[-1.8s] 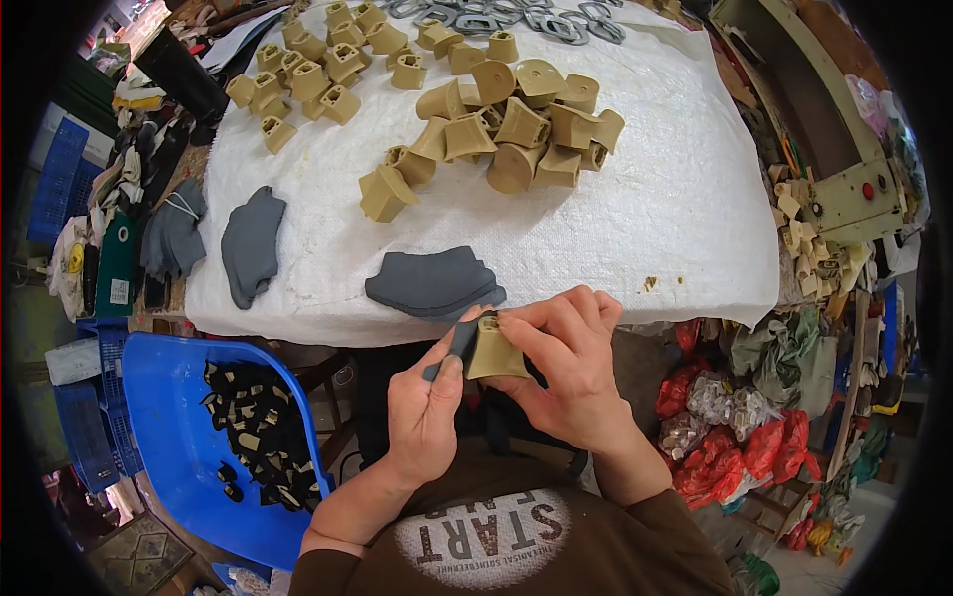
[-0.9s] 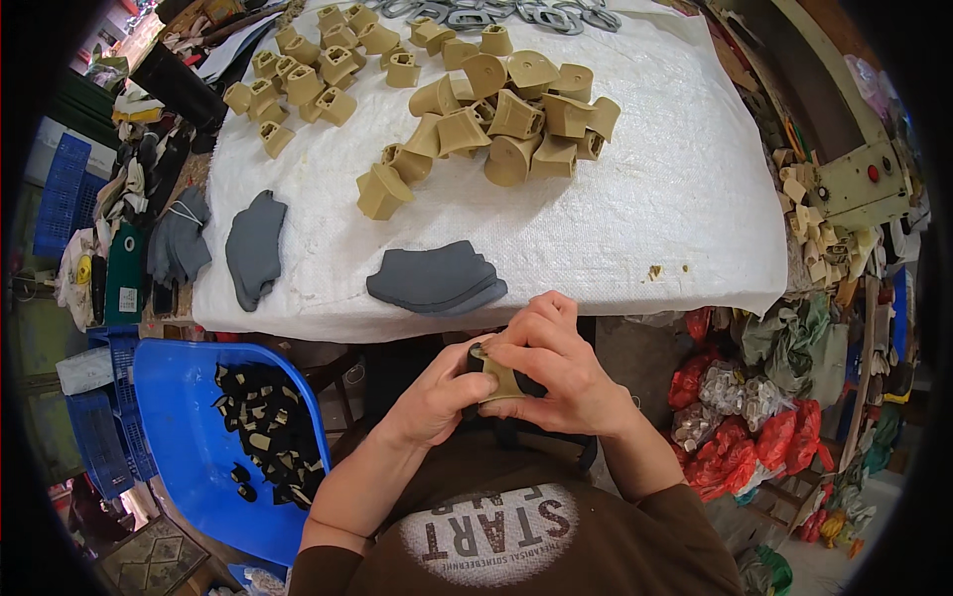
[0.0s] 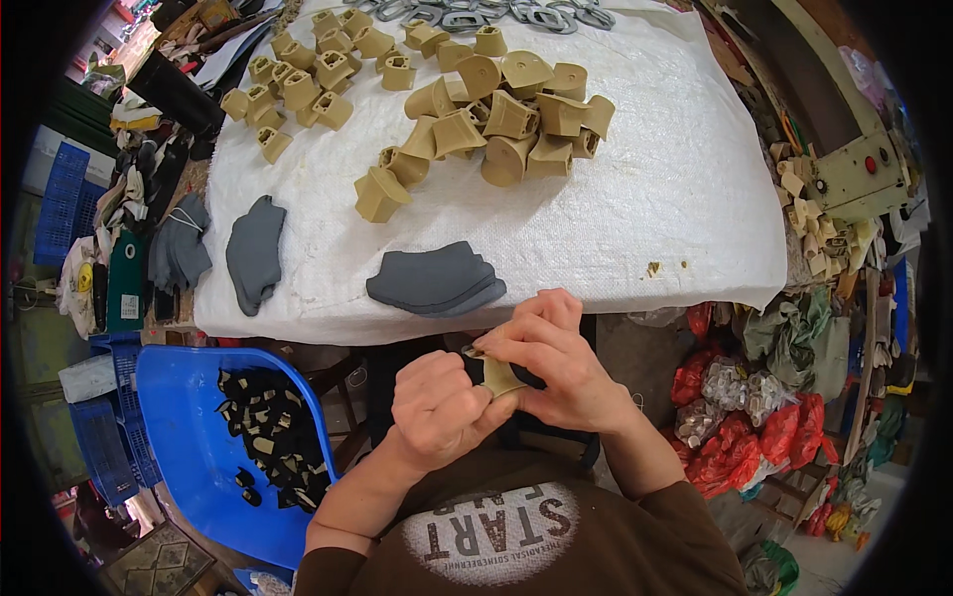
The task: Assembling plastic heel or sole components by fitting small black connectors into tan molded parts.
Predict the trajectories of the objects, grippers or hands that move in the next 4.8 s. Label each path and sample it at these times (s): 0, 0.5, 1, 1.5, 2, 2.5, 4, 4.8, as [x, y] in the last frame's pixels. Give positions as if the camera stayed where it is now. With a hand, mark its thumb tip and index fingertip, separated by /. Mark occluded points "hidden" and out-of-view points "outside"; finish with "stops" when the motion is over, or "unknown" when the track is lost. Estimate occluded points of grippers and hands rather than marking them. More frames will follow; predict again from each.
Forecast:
tan plastic heel block: [500, 375] [461, 346] [476, 353] [470, 345] [491, 375] [486, 358] [512, 386] [509, 338]
dark gray fabric heel cover: [474, 368] [485, 329] [496, 345] [487, 343] [503, 357] [496, 342] [494, 379] [491, 327]
left hand: [517, 405]/[488, 388] [464, 363]/[473, 327] [483, 367]/[471, 334] [468, 355]/[462, 306] [485, 368]/[485, 305] [460, 331]/[511, 319] [516, 408]/[525, 341] [489, 359]/[471, 291]
right hand: [497, 400]/[491, 351] [495, 421]/[504, 354] [508, 349]/[505, 347] [508, 383]/[502, 343] [512, 382]/[490, 316] [505, 376]/[497, 359] [493, 347]/[502, 369] [525, 341]/[499, 295]

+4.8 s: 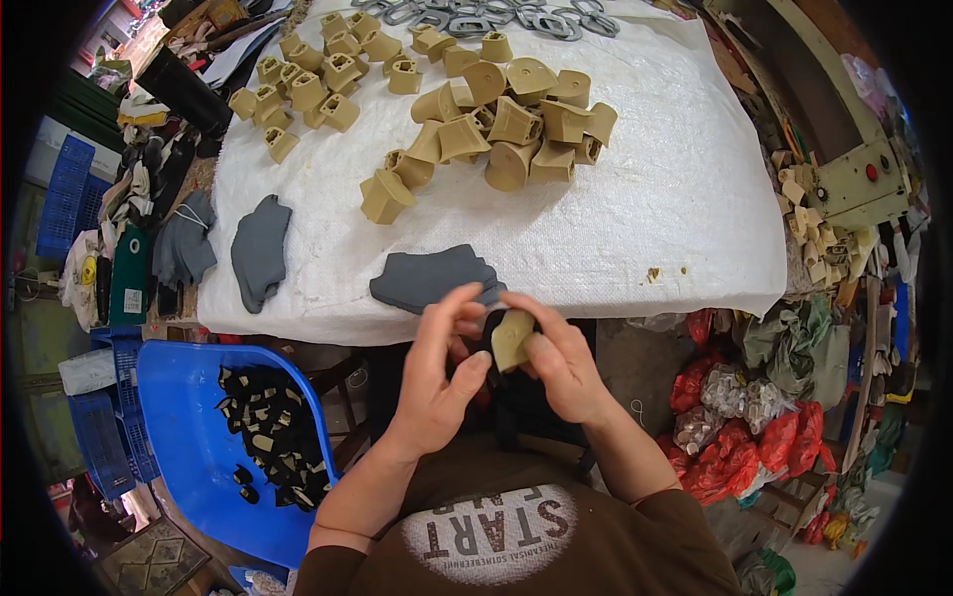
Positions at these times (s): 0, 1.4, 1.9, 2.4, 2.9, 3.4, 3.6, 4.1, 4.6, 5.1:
tan plastic heel block: [511, 340] [479, 364] [279, 391] hidden hidden hidden hidden hidden hidden hidden
dark gray fabric heel cover: [493, 329] [478, 343] [280, 388] hidden hidden hidden hidden hidden hidden hidden
tan plastic heel block: [387, 198] [387, 198] [387, 198] [387, 198] [387, 198] [387, 198] [428, 204] [526, 224] [564, 267] [495, 364]
dark gray fabric heel cover: [427, 277] [427, 277] [427, 277] [414, 280] [490, 234] [381, 273] [388, 277] [388, 281] [447, 309] [438, 330]
left hand: [490, 360]/[474, 293] [463, 348]/[476, 316] [288, 394]/[268, 377] [394, 347]/[395, 333] [446, 306]/[448, 277] [357, 285]/[395, 257] [343, 290]/[379, 254] [357, 291]/[391, 264] [418, 309]/[455, 280] [440, 340]/[483, 300]
right hand: [526, 343]/[501, 298] [488, 356]/[467, 316] [460, 299]/[456, 279] [445, 282]/[445, 271] [509, 251]/[509, 251] [422, 217]/[380, 191] [422, 207]/[384, 188] [539, 246]/[542, 223] [552, 291]/[579, 242] [484, 389]/[512, 337]

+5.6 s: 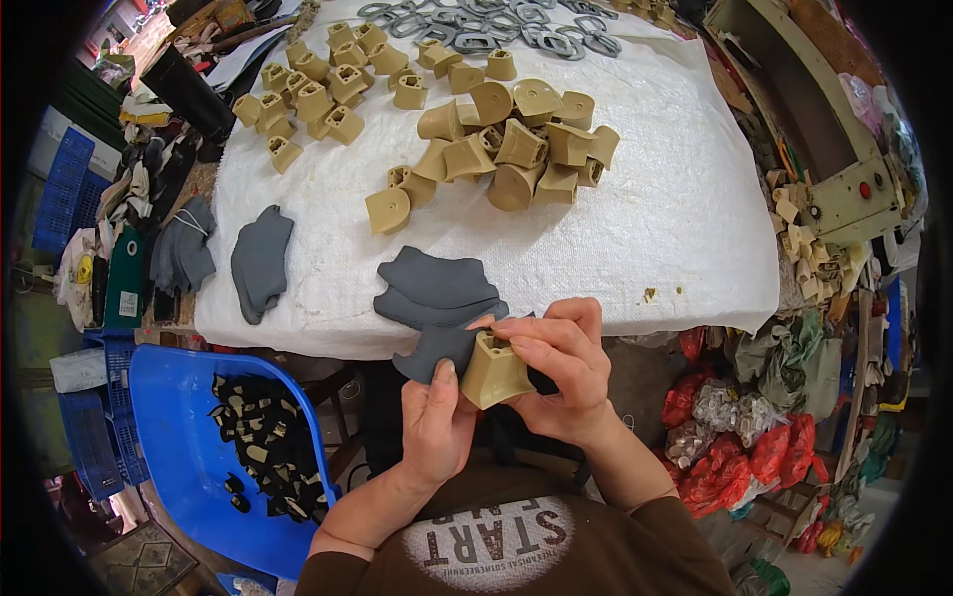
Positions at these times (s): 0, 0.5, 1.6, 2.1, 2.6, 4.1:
tan plastic heel block: [494, 372] [497, 360] [509, 365] [502, 393] [464, 360] [483, 368]
dark gray fabric heel cover: [439, 352] [473, 351] [490, 360] [477, 383] [491, 345] [502, 357]
left hand: [447, 366]/[479, 321] [466, 366]/[479, 326] [475, 389]/[472, 354] [510, 433]/[492, 397] [464, 379]/[475, 349] [471, 357]/[495, 325]
right hand: [488, 387]/[513, 341] [504, 377]/[507, 345] [498, 395]/[512, 345] [496, 411]/[496, 367] [521, 410]/[529, 338] [499, 374]/[484, 324]

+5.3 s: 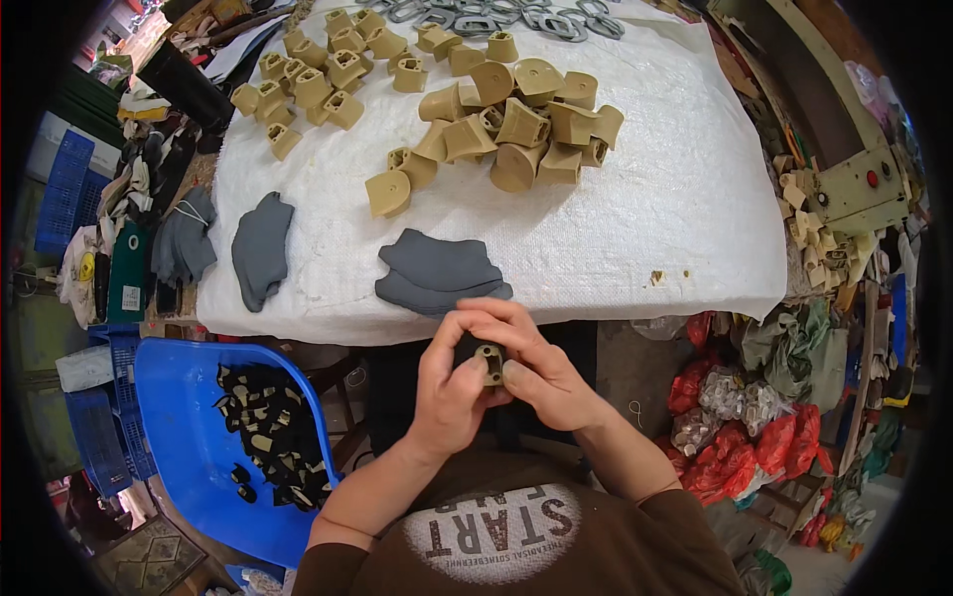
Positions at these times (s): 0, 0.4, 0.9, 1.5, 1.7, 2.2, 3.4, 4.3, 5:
tan plastic heel block: [488, 365] [498, 375] [496, 374] [507, 313] [493, 338] [516, 384] [505, 347] [475, 363] hidden
dark gray fabric heel cover: [469, 352] [482, 364] [483, 360] [488, 313] [474, 332] [493, 374] [488, 348] [453, 370] hidden
left hand: [480, 358]/[495, 325] [497, 392]/[506, 328] [494, 383]/[504, 330] [499, 367]/[465, 296] [490, 353]/[486, 298] [501, 389]/[518, 334] [462, 332]/[484, 308] [497, 380]/[470, 339] [274, 392]/[265, 369]
right hand: [492, 379]/[465, 334] [509, 326]/[487, 338] [496, 358]/[470, 347] [529, 321]/[511, 282] [510, 352]/[493, 299] [512, 348]/[491, 360] [511, 350]/[514, 337] [481, 352]/[488, 340] [466, 274]/[466, 256]

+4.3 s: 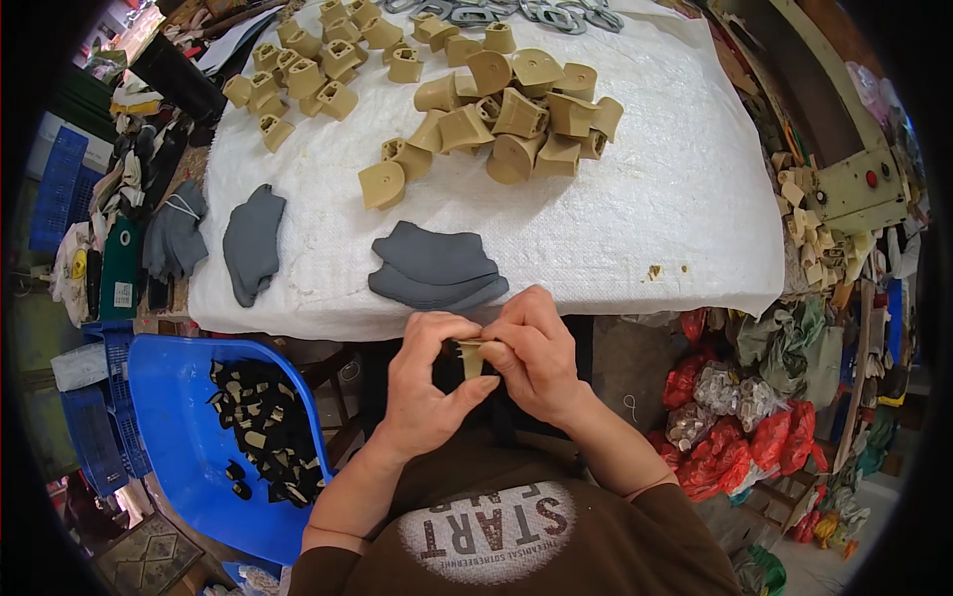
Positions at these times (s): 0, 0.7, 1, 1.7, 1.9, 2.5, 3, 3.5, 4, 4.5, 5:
tan plastic heel block: [381, 183] [381, 183] [381, 183] [381, 183] [381, 183] [452, 206] [555, 232] [493, 363] [490, 362] [487, 345] [501, 336]
dark gray fabric heel cover: [432, 253] [432, 253] [423, 246] [390, 289] [369, 283] [372, 295] [407, 290] [432, 325] [429, 341] [457, 339] [478, 337]
left hand: [494, 375]/[466, 334] [268, 387]/[259, 364] [436, 308]/[444, 283] [405, 310]/[417, 266] [373, 298]/[387, 270] [383, 308]/[395, 272] [394, 300]/[418, 264] [445, 338]/[470, 288] [450, 358]/[479, 300] [444, 349]/[459, 303] [448, 337]/[466, 289]
right hand: [478, 347]/[486, 335] [462, 267]/[462, 248] [467, 246]/[470, 241] [446, 294]/[436, 287] [417, 242]/[393, 217] [443, 234]/[450, 187] [551, 246]/[559, 208] [488, 388]/[514, 335] [481, 386]/[501, 336] [504, 368]/[491, 323] [504, 360]/[500, 320]

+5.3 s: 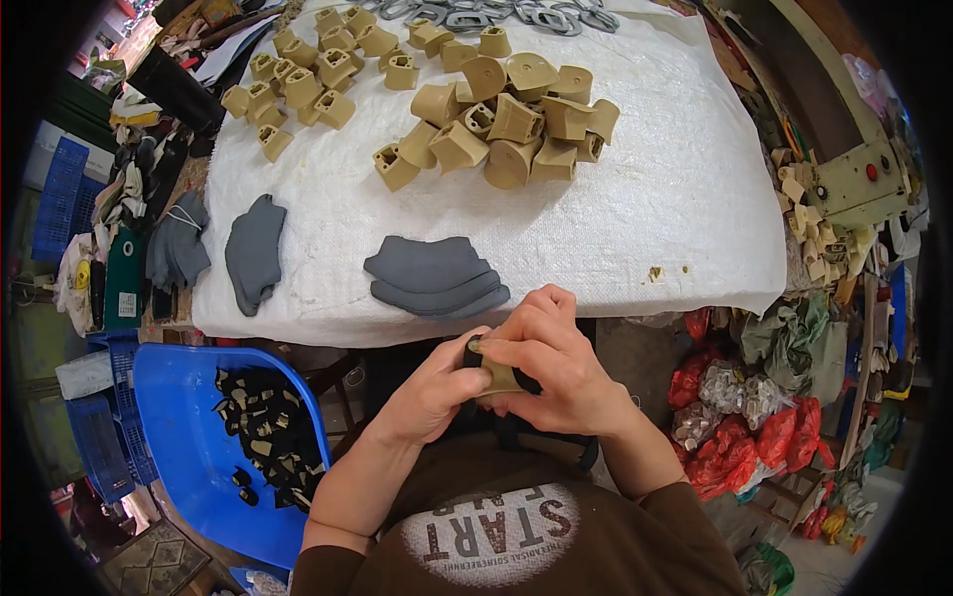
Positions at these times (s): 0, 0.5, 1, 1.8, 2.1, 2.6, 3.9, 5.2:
tan plastic heel block: [497, 374] [516, 356] [506, 372] [476, 350] [461, 333] [497, 369] [503, 364] [484, 321]
dark gray fabric heel cover: [472, 359] [488, 351] [477, 361] [499, 346] [485, 336] [513, 359] [503, 344] [462, 317]
left hand: [489, 364]/[512, 346] [499, 394]/[492, 363] [488, 379]/[477, 334] [488, 363]/[475, 334] [466, 348]/[459, 313] [492, 371]/[498, 313] [478, 358]/[503, 312] [492, 338]/[459, 267]
right hand: [495, 399]/[484, 358] [501, 385]/[504, 336] [507, 388]/[494, 352] [506, 357]/[504, 345] [492, 393]/[481, 348] [511, 394]/[485, 305] [501, 392]/[487, 333] [513, 355]/[514, 289]

